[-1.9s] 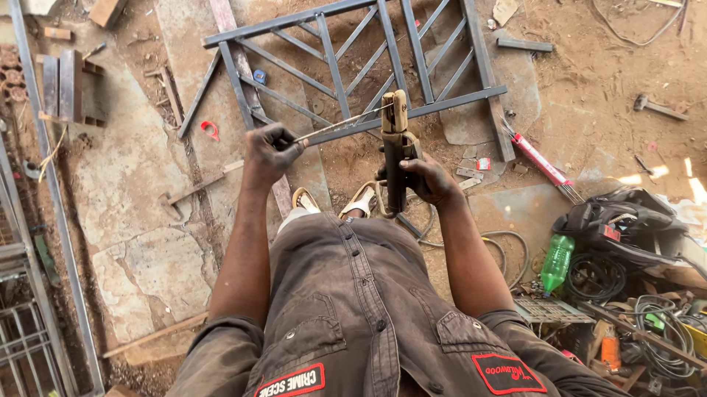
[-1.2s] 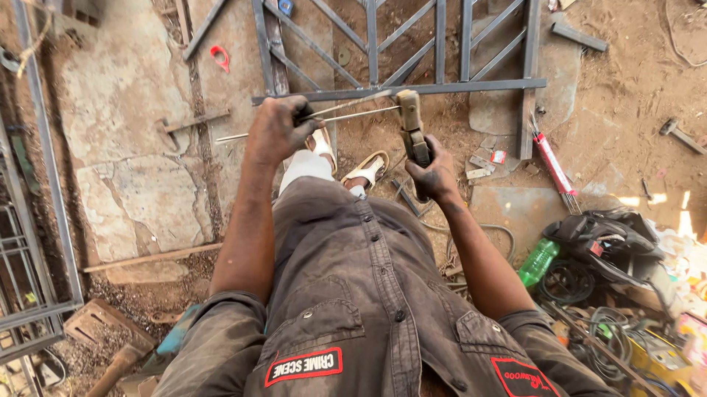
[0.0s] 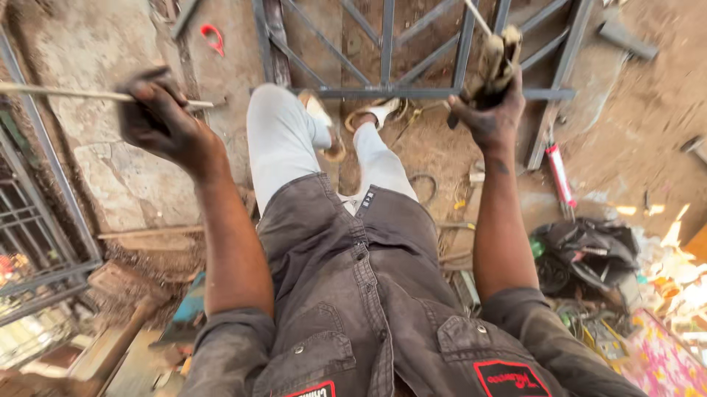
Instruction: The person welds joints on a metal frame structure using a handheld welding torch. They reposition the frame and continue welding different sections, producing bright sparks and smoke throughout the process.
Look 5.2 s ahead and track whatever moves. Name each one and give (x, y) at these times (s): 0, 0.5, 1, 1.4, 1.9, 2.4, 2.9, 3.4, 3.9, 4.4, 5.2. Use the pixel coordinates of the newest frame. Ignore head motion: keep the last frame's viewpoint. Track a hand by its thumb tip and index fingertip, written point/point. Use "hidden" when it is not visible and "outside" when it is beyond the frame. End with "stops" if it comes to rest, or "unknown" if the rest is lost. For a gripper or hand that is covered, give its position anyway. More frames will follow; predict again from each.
welding electrode holder: (492, 75) (467, 18) outside outside outside stops
thin grey welding rod: (476, 15) outside outside outside outside outside stops
thin grey welding rod: (102, 95) outside outside outside (383, 6) (387, 3) (392, 15) (392, 12) (392, 15) (393, 12) (392, 19)
left hand: (135, 83)/(161, 76) outside outside (393, 1)/(396, 12) (396, 6)/outside outside (402, 13)/(401, 10) (401, 9)/(396, 6) (401, 12)/(399, 19) (401, 9)/(399, 11) (400, 14)/(398, 21)
right hand: (451, 98)/(488, 64) (429, 40)/(468, 8) outside outside outside outside outside outside outside outside outside

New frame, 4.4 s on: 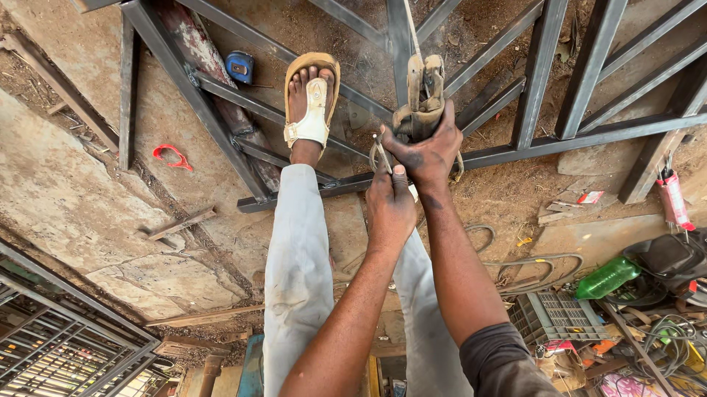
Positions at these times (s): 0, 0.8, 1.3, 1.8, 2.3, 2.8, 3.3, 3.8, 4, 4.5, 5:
welding electrode holder: (425, 99) (424, 101) (429, 102) (430, 100) (429, 100) (452, 97) (386, 109) (405, 103) stops
thin grey welding rod: (412, 28) (412, 28) (420, 26) (420, 25) (419, 23) (443, 19) (373, 32) (400, 26) stops
thin grey welding rod: (388, 164) (389, 168) (392, 169) (392, 169) (392, 169) (411, 156) (369, 168) (382, 171) stops
left hand: (399, 165)/(396, 154) (399, 166)/(396, 162) (401, 167)/(394, 155) (402, 165)/(395, 148) (401, 166)/(393, 147) (408, 167)/(397, 137) (393, 164)/(385, 144) stops
right hand: (382, 129)/(422, 103) (382, 130)/(424, 105) (386, 127)/(426, 105) (387, 124)/(428, 103) (386, 124)/(426, 102) (405, 118)/(446, 95) (368, 136)/(400, 111) (372, 129)/(405, 107) stops

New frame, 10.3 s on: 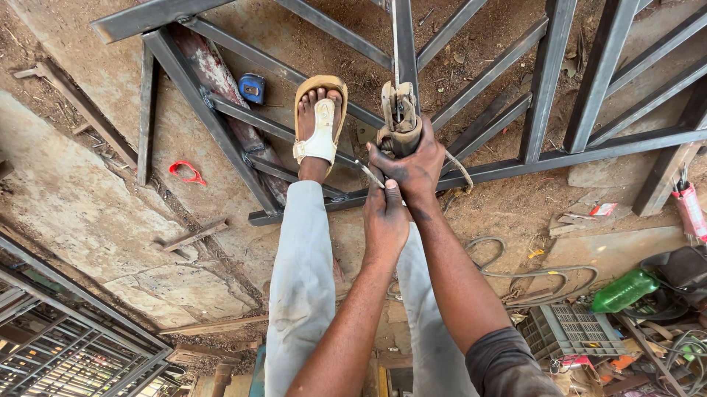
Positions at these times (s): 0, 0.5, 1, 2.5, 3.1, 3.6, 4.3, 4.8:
welding electrode holder: (401, 120) (401, 121) (401, 120) (402, 123) (388, 110) (262, 112) (259, 121) (264, 119)
thin grey welding rod: (395, 41) (397, 42) (397, 45) (398, 46) (369, 42) (204, 79) (203, 84) (211, 82)
thin grey welding rod: (379, 183) (378, 184) (378, 182) (377, 184) (369, 189) (309, 200) stops
left hand: (391, 179)/(382, 161) (390, 181)/(380, 163) (389, 182)/(375, 158) (388, 180)/(375, 157) (378, 175)/(361, 153) (310, 178)/(285, 165) (306, 179)/(289, 174) (305, 177)/(285, 173)
right hand: (371, 146)/(398, 124) (371, 145)/(399, 126) (371, 146)/(403, 132) (368, 146)/(400, 124) (353, 139)/(380, 108) (266, 159)/(267, 112) (259, 165)/(263, 119) (266, 162)/(282, 125)

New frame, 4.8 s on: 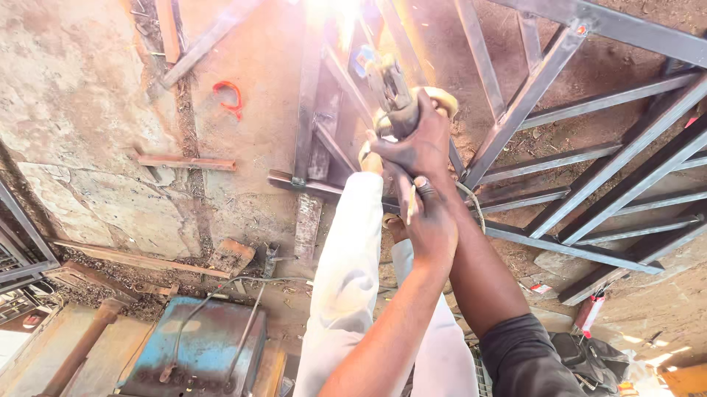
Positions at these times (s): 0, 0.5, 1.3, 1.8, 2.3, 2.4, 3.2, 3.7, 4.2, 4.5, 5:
thin grey welding rod: (366, 31) (362, 31) (364, 32) (363, 31) (360, 33) (354, 31) (351, 31) (348, 27) (349, 28) stops
left hand: (421, 177)/(388, 158) (422, 177)/(391, 160) (424, 177)/(425, 175) (421, 176)/(392, 159) (422, 177)/(416, 171) (421, 179)/(428, 180) (421, 174)/(396, 161) (422, 174)/(420, 170) (422, 172)/(412, 164) (423, 176)/(410, 167) (421, 172)/(395, 159)
right hand: (371, 137)/(403, 110) (372, 140)/(395, 103) (372, 137)/(396, 102) (373, 137)/(395, 101) (369, 138)/(393, 97) (368, 139)/(391, 97) (367, 135)/(392, 101) (366, 135)/(388, 98) (366, 134)/(390, 97) stops

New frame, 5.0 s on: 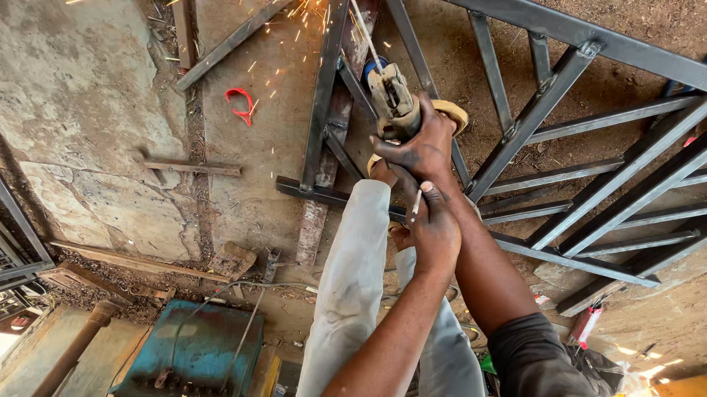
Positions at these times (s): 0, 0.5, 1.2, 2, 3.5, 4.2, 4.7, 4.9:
welding electrode holder: (395, 101) (405, 104) (406, 104) (411, 105) (406, 81) (423, 77) (358, 110) (372, 104)
thin grey welding rod: (367, 34) (377, 34) (378, 37) (385, 29) (374, 38) (401, 33) (327, 70) (346, 63)
thin grey welding rod: (416, 202) (422, 201) (421, 202) (426, 203) (396, 138) (391, 144) (375, 127) (383, 133)
left hand: (427, 180)/(400, 165) (433, 183)/(406, 164) (432, 183)/(402, 163) (434, 185)/(405, 163) (392, 143)/(386, 130) (393, 145)/(384, 128) (381, 155)/(382, 160) (384, 156)/(385, 160)
right hand: (373, 138)/(401, 99) (382, 140)/(406, 112) (381, 140)/(414, 116) (383, 137)/(411, 106) (379, 124)/(402, 91) (392, 114)/(406, 97) (360, 149)/(381, 112) (361, 143)/(389, 107)

